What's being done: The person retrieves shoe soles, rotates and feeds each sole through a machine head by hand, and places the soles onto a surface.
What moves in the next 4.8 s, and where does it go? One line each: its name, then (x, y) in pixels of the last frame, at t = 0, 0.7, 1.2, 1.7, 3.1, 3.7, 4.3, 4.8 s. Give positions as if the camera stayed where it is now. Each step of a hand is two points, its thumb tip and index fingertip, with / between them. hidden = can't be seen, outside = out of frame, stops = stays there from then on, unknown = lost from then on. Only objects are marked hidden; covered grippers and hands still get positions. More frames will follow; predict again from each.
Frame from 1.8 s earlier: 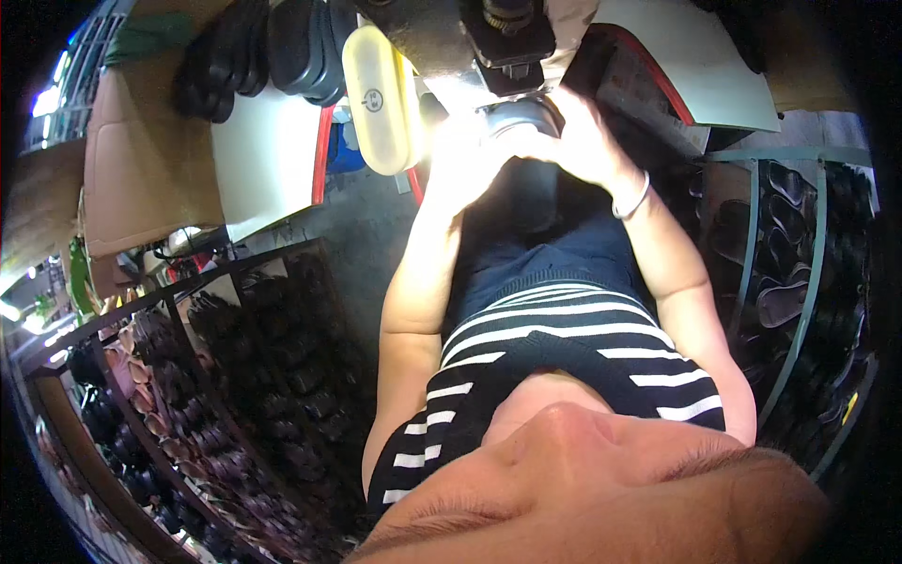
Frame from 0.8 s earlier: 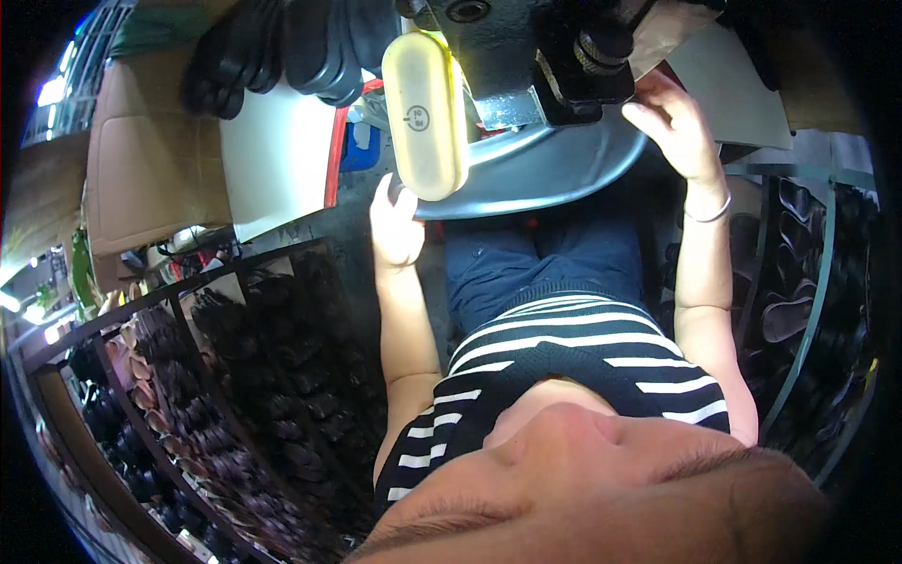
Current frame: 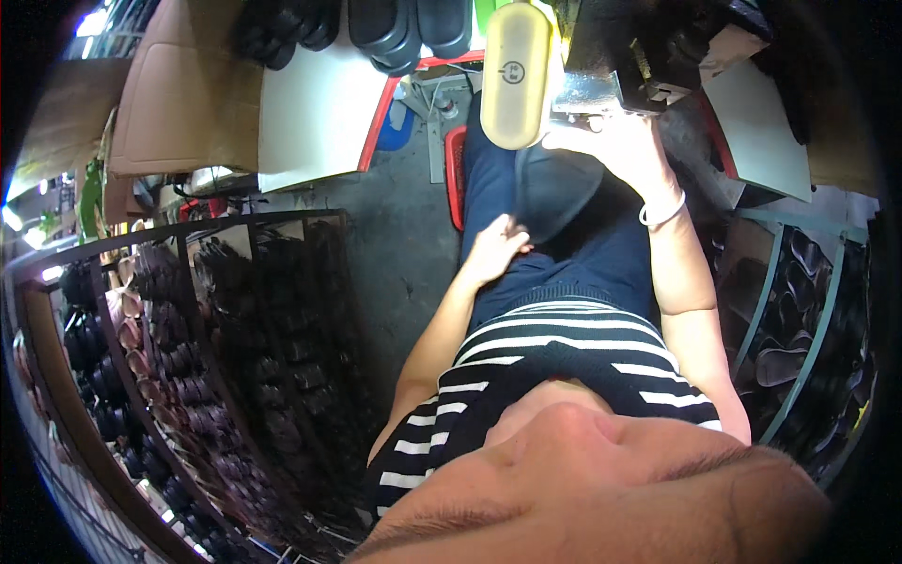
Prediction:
black shoe sole: hidden outside (623, 178) (582, 193) (578, 186) (637, 168) (562, 174) (555, 198)
left hand: (520, 238)/(520, 231) (343, 40)/(356, 41) (582, 160)/(576, 136) (564, 147)/(544, 130) (577, 175)/(568, 143) (568, 150)/(547, 121) (452, 190)/(457, 172) (518, 259)/(521, 243)
right hand: (558, 133)/(575, 109) (611, 7)/(624, 11) (667, 230)/(663, 206) (621, 254)/(615, 234) (580, 147)/(587, 116) (720, 183)/(718, 168) (654, 151)/(655, 125) (588, 149)/(596, 118)

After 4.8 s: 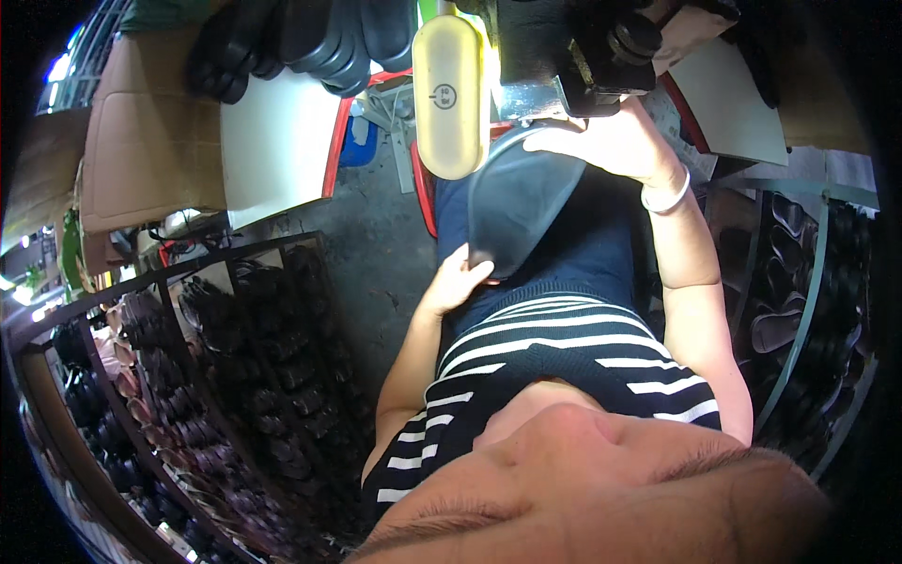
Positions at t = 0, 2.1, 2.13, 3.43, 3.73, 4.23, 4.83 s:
left hand: (492, 265)/(493, 247) outside outside outside outside outside outside
right hand: (543, 148)/(548, 115) (598, 194)/(595, 198) (599, 194)/(595, 198) (620, 159)/(617, 166) (626, 29)/(622, 26) outside outside

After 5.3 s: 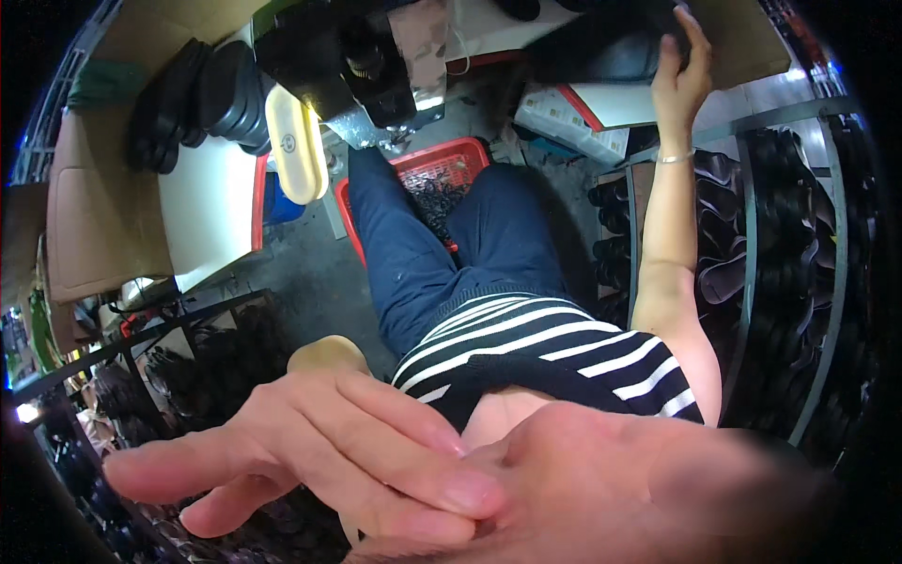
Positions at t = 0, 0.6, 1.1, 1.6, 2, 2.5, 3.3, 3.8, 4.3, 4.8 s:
black shoe sole: (603, 49) (434, 201) (438, 191) (456, 180) (427, 164) (387, 203) (454, 176) (422, 154) (383, 206) (371, 216)
left hand: outside (354, 465)/(325, 393) (439, 174)/(425, 161) (406, 174)/(389, 165) (382, 221)/(383, 210) (335, 257)/(335, 239) (414, 172)/(395, 164) (373, 205)/(361, 185) (304, 252)/(297, 231) (366, 278)/(365, 272)
right hand: (701, 48)/(707, 29) (489, 152)/(493, 104) (458, 215)/(455, 186) (533, 215)/(530, 196) (555, 104)/(542, 79) (421, 172)/(413, 139) (550, 187)/(550, 178) (553, 71)/(543, 50) (439, 153)/(435, 132) (406, 149)/(410, 106)

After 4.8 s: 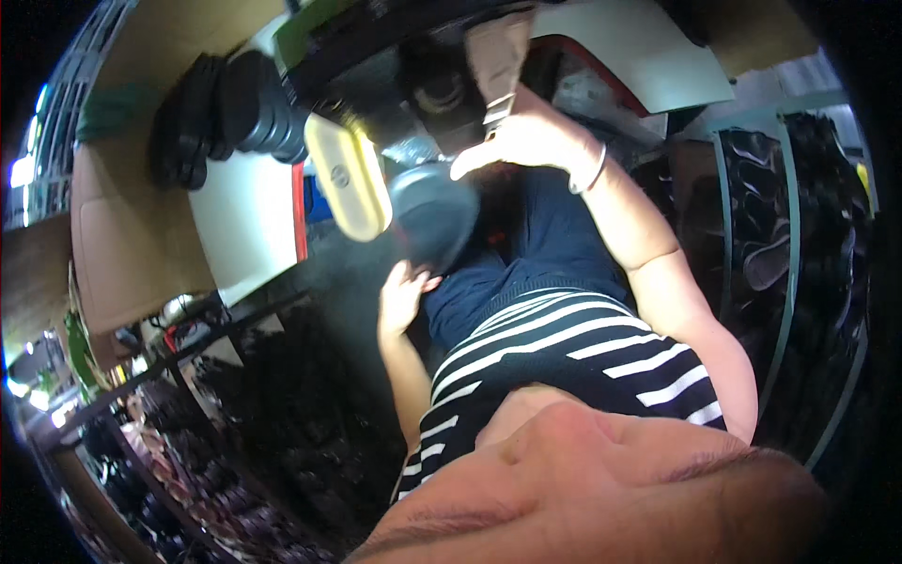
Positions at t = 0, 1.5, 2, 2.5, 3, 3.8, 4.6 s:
black shoe sole: (431, 219) (213, 244) stops
black shoe sole: hidden (518, 198) (514, 178) (452, 210) (502, 202) (485, 193) (442, 213)
left hand: (422, 275)/(420, 269) (459, 177)/(430, 156) (420, 216)/(414, 195) (386, 255)/(386, 237) (487, 167)/(465, 148) (390, 237)/(376, 208) (456, 265)/(455, 253)
right hand: (465, 150)/(464, 103) (583, 221)/(578, 205) (600, 86)/(585, 65) (487, 177)/(481, 146) (536, 237)/(523, 214) (567, 127)/(564, 108) (466, 151)/(482, 130)

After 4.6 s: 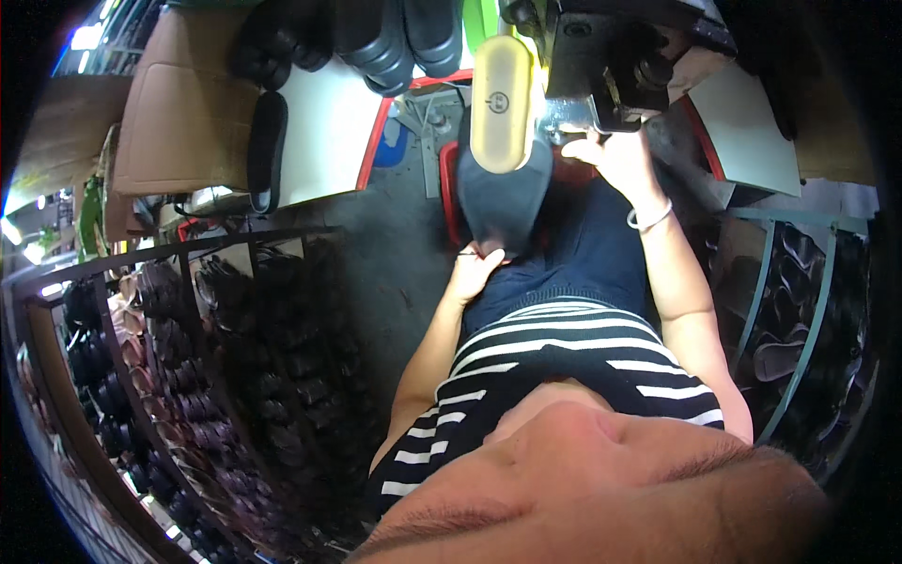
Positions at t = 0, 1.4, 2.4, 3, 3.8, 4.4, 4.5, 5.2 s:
black shoe sole: hidden (699, 53) (705, 121) (579, 204) (527, 185) (582, 201) (574, 201) (581, 183)
left hand: (501, 249)/(503, 237) (578, 195)/(570, 178) (567, 188)/(565, 168) (553, 160)/(536, 146) (411, 186)/(422, 169) (580, 167)/(564, 140) (571, 161)/(549, 138) (480, 187)/(478, 168)
right hand: (560, 141)/(579, 129) (691, 73)/(704, 72) (738, 176)/(749, 163) (619, 249)/(618, 226) (612, 165)/(611, 136) (583, 206)/(582, 170) (592, 251)/(585, 226) (679, 151)/(681, 137)

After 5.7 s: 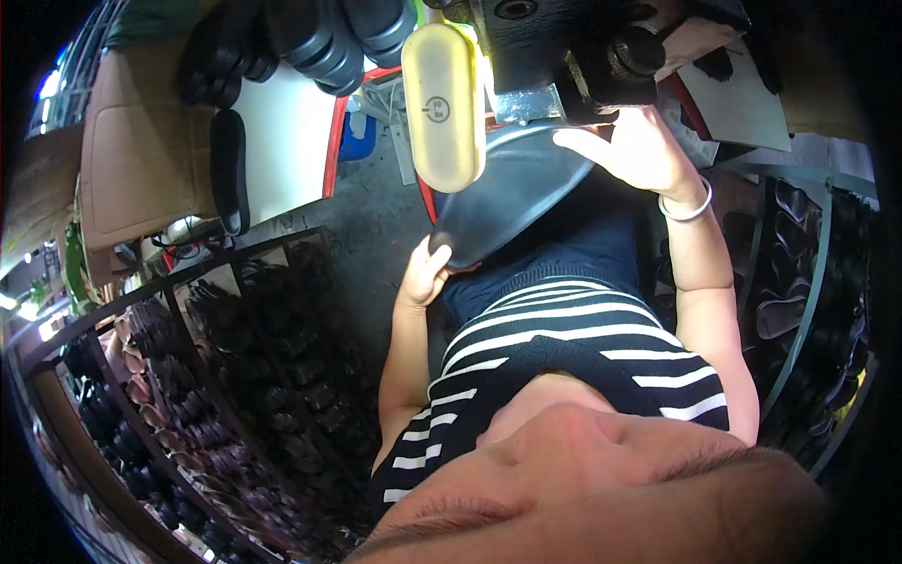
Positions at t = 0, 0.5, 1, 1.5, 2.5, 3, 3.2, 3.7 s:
black shoe sole: (507, 192) (460, 170) (362, 5) hidden hidden hidden hidden hidden
black shoe sole: (712, 62) (712, 62) (693, 34) (727, 72) (574, 165) (560, 165) (514, 171) (563, 164)
left hand: (447, 246)/(457, 232) (480, 229)/(482, 213) (399, 42)/(405, 25) (553, 168)/(557, 163) (507, 151)/(495, 139) (453, 204)/(456, 188) (410, 217)/(411, 198) (534, 153)/(521, 121)
right hand: (569, 141)/(576, 119) (582, 80)/(594, 45) (693, 61)/(714, 49) (737, 103)/(746, 96) (638, 187)/(636, 166) (648, 108)/(641, 80) (567, 147)/(573, 117) (532, 162)/(532, 101)

